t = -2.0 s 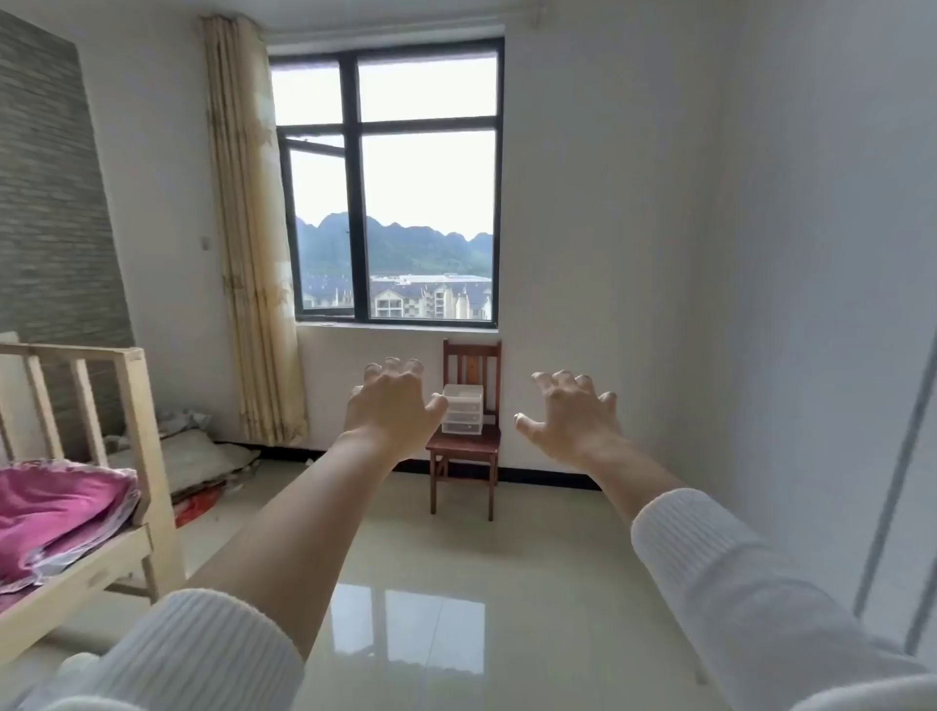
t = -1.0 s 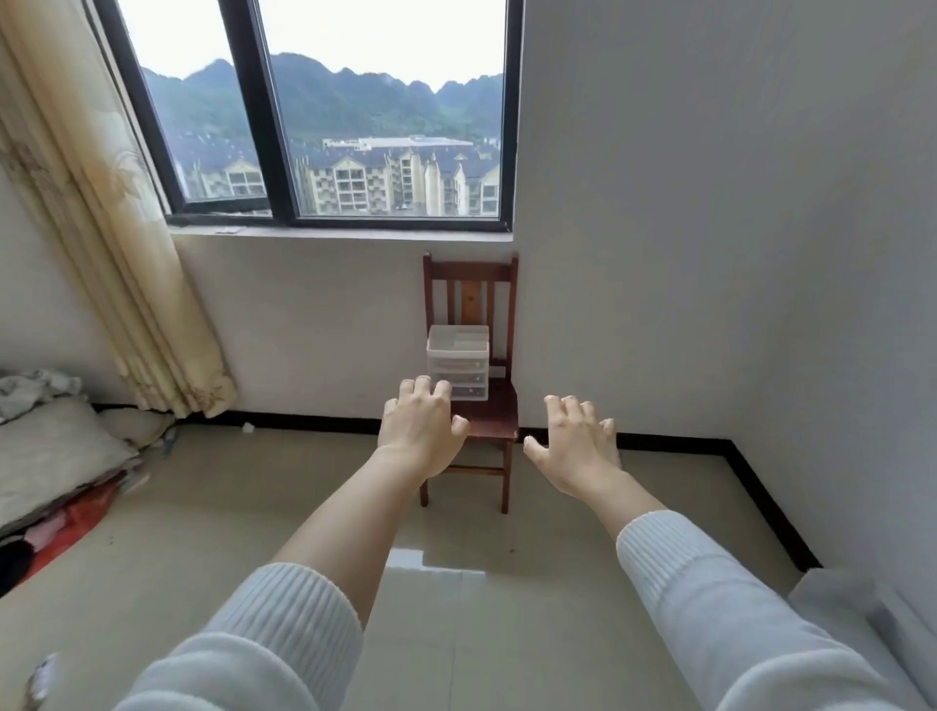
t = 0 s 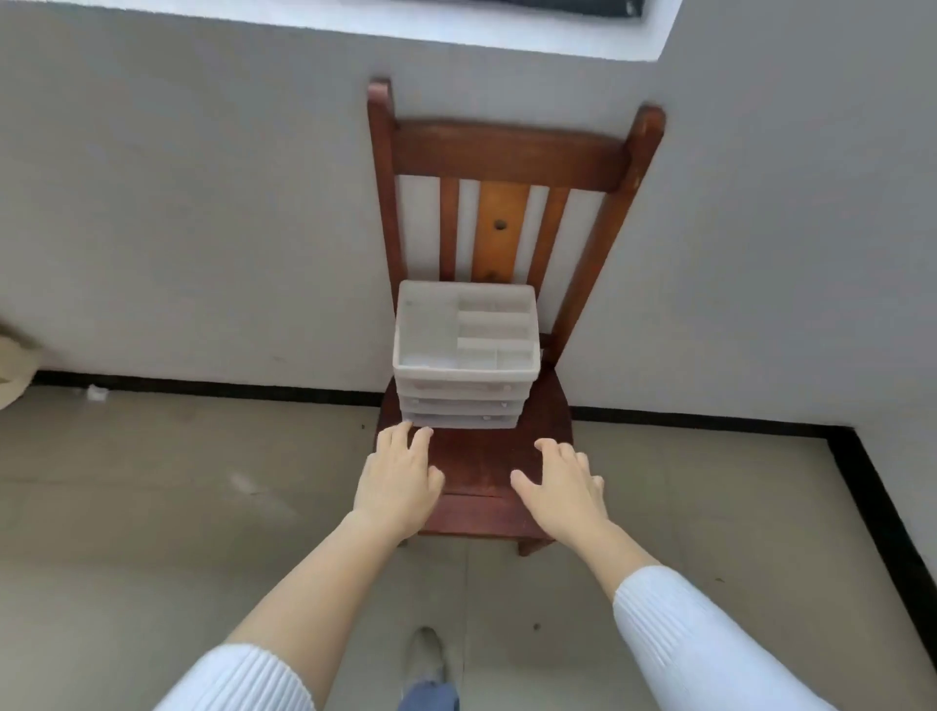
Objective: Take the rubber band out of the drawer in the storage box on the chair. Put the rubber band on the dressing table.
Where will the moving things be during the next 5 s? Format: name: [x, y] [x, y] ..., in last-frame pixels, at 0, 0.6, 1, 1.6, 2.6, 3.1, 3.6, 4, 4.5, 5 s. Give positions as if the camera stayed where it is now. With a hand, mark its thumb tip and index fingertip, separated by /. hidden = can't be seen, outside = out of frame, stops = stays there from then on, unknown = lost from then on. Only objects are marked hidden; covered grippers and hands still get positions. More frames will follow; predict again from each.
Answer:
grey striped scrunchie: hidden hidden hidden [436, 392] [450, 401] [435, 417] [427, 413] [421, 409] outside hidden
yellow rubber hair band: hidden hidden [494, 402] [494, 402] [483, 418] [495, 470] [493, 419] [483, 425] [388, 615] hidden
left hand: [429, 462]/[425, 426] [407, 397]/[429, 359] [432, 377]/[432, 349] [418, 427]/[431, 419] [432, 404]/[443, 397] [442, 442]/[456, 436] [445, 423]/[439, 377] [416, 417]/[415, 389] outside unknown
right hand: [518, 467]/[538, 439] [467, 390]/[464, 387] [474, 408]/[466, 406] [521, 412]/[512, 416] [492, 403]/[497, 404] [503, 453]/[506, 457] [503, 406]/[504, 412] [490, 412]/[492, 419] [391, 621]/[409, 625] unknown

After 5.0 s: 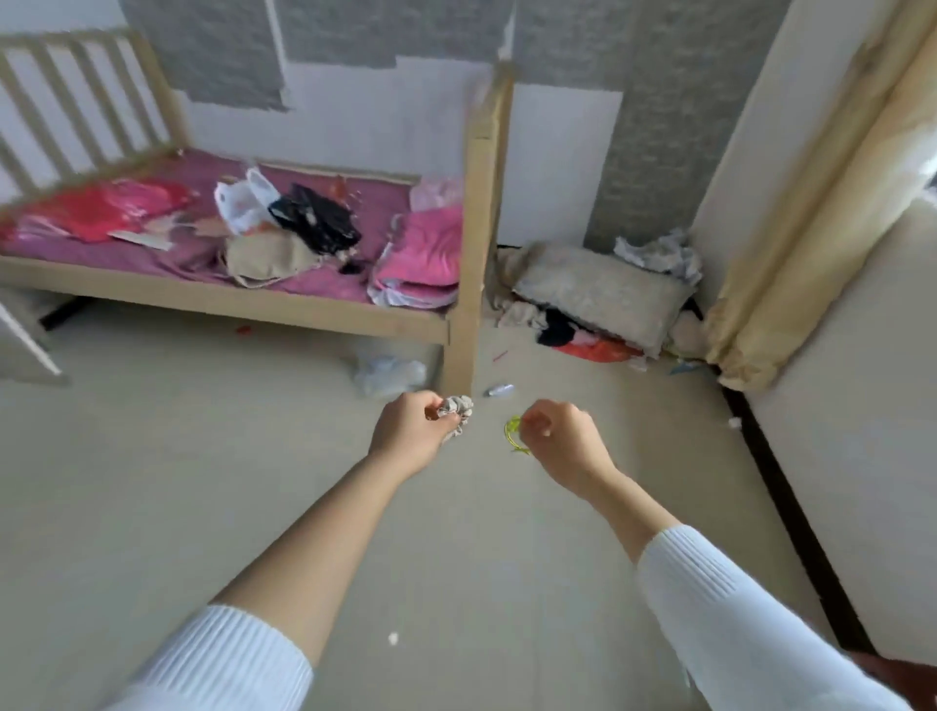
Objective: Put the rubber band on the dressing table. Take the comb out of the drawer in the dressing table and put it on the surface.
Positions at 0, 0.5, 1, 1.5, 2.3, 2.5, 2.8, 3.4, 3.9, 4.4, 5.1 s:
grey striped scrunchie: [455, 413] outside outside outside outside outside outside stops
yellow rubber hair band: [517, 434] outside outside outside outside outside outside stops
left hand: [456, 416]/[447, 426] outside outside outside outside outside outside outside outside outside outside
right hand: [531, 428]/[524, 437] outside outside outside outside outside outside outside outside outside outside

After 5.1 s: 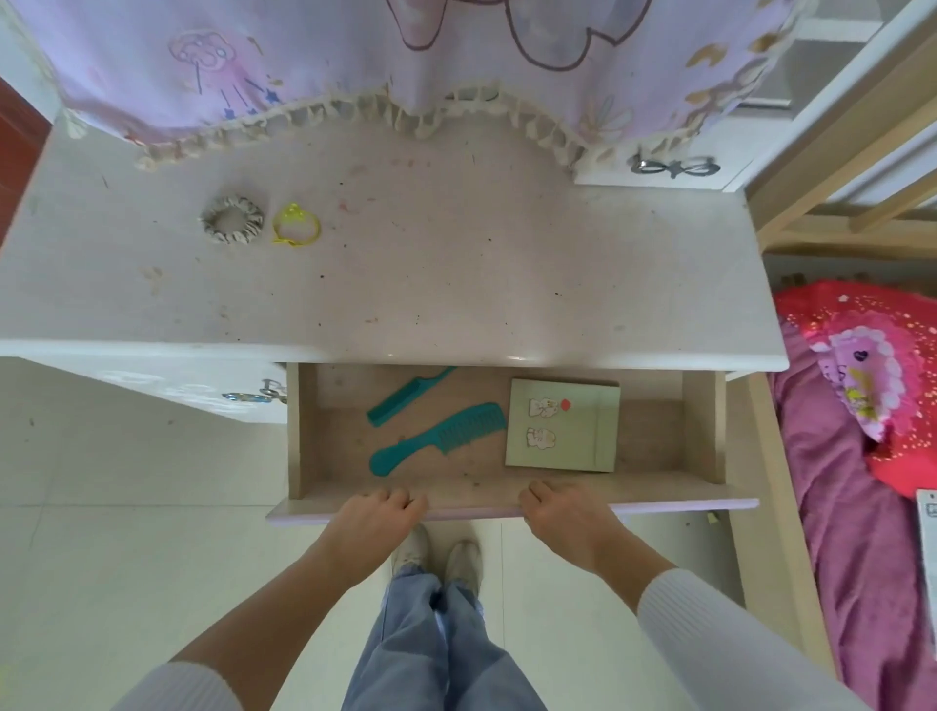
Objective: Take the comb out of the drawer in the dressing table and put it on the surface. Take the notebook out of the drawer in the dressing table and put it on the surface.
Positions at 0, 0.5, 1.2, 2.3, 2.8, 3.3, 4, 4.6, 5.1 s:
teal tail comb: [410, 393] [410, 393] [400, 402] [338, 258] [389, 237] [396, 206] [390, 249] stops
teal wide-tooth comb: [441, 437] [441, 437] [419, 420] [503, 263] [432, 249] [445, 258] stops
green notebook: [562, 425] [562, 425] [562, 425] [562, 425] [562, 425] [562, 425] [569, 424] [574, 428] [597, 446]
left hand: [377, 550]/[399, 522] [407, 512]/[412, 495] [399, 441]/[398, 427] [348, 253]/[346, 237] [398, 210]/[391, 183] [398, 202]/[405, 189] [530, 441]/[520, 434] [527, 436]/[508, 432] [543, 441]/[539, 446]
right hand: [548, 532]/[542, 518] [513, 520]/[523, 500] [478, 438]/[470, 414] [495, 229]/[494, 232] [444, 220]/[455, 210] [487, 204]/[493, 209] [618, 441]/[608, 435] [604, 422]/[617, 421] [643, 425]/[640, 434]

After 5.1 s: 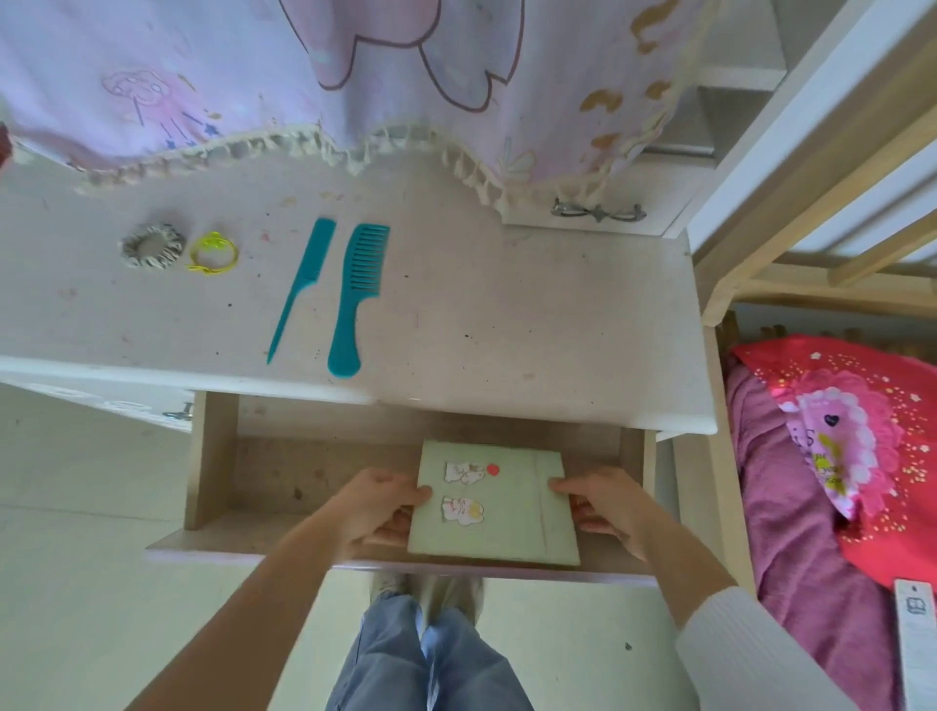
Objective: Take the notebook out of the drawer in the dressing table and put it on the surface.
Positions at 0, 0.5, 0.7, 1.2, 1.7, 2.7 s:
purple-fronted wooden drawer: [410, 494] [410, 494] [410, 494] [410, 494] [417, 500] [418, 447]
green notebook: [493, 503] [491, 337] [493, 320] stops
left hand: [431, 493]/[433, 497] [426, 349]/[433, 333] [427, 329]/[436, 309] [392, 442]/[413, 398] [393, 444]/[413, 384] [336, 464]/[355, 406]
right hand: [548, 483]/[549, 492] [557, 356]/[555, 350] [556, 345]/[550, 332] [454, 491]/[462, 471] [474, 632]/[457, 609] [457, 478]/[449, 444]

